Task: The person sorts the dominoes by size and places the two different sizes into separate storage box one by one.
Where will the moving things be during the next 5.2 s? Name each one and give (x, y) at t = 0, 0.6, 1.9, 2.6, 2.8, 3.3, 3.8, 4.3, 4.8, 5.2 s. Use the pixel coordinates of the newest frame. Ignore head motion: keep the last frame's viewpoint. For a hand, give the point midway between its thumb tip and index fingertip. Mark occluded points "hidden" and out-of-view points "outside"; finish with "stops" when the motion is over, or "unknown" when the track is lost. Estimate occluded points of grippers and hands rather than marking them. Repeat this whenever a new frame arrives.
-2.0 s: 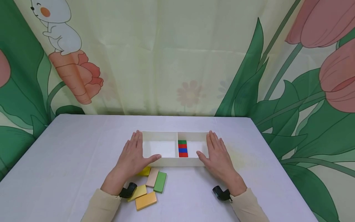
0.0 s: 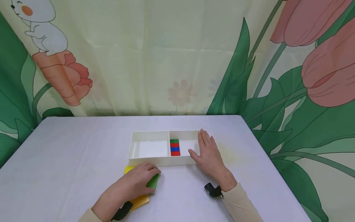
large light green domino: (153, 182) (160, 182) (162, 179) (159, 163) (158, 157) (157, 148) (160, 147) stops
left hand: (160, 185) (165, 184) (166, 183) (160, 166) (159, 160) (159, 151) (161, 149) stops

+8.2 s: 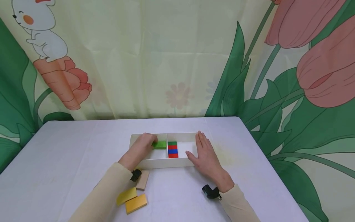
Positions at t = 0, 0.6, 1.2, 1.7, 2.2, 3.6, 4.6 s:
large natural wood domino: (143, 180) (143, 180) (143, 180) (143, 180) (143, 180) (153, 179) (155, 180)
left hand: (156, 145) (156, 145) (150, 151) (149, 158) (148, 169) (155, 182) (156, 185)

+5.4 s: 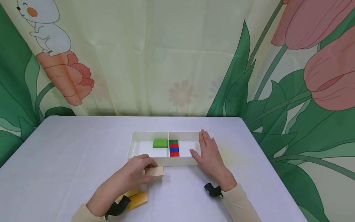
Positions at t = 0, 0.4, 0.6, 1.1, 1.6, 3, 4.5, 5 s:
large natural wood domino: (155, 171) (155, 161) (155, 156) (154, 147) (158, 148) stops
left hand: (156, 175) (155, 164) (155, 159) (156, 151) (159, 150) (162, 150) (153, 152) (150, 161)

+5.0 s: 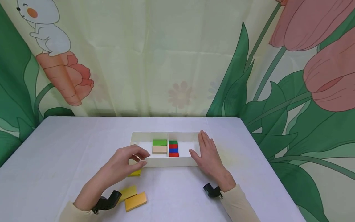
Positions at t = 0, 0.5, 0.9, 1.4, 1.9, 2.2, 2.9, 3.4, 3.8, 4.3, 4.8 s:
large bright yellow domino: (133, 173) (133, 173) (132, 172) (133, 172) (138, 174) (140, 175) (143, 176) (146, 174) (149, 170) (151, 162) (153, 154)
left hand: (148, 162) (141, 173) (139, 176) (137, 177) (140, 179) (141, 179) (146, 179) (149, 177) (151, 173) (153, 165) (155, 156)

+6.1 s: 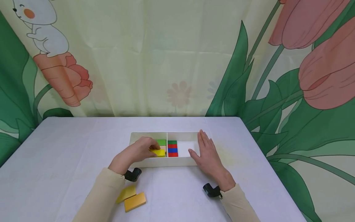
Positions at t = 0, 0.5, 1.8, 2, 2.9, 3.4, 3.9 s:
left hand: (159, 155) (161, 156) (155, 153) (153, 154) (142, 170) (137, 182) (129, 194)

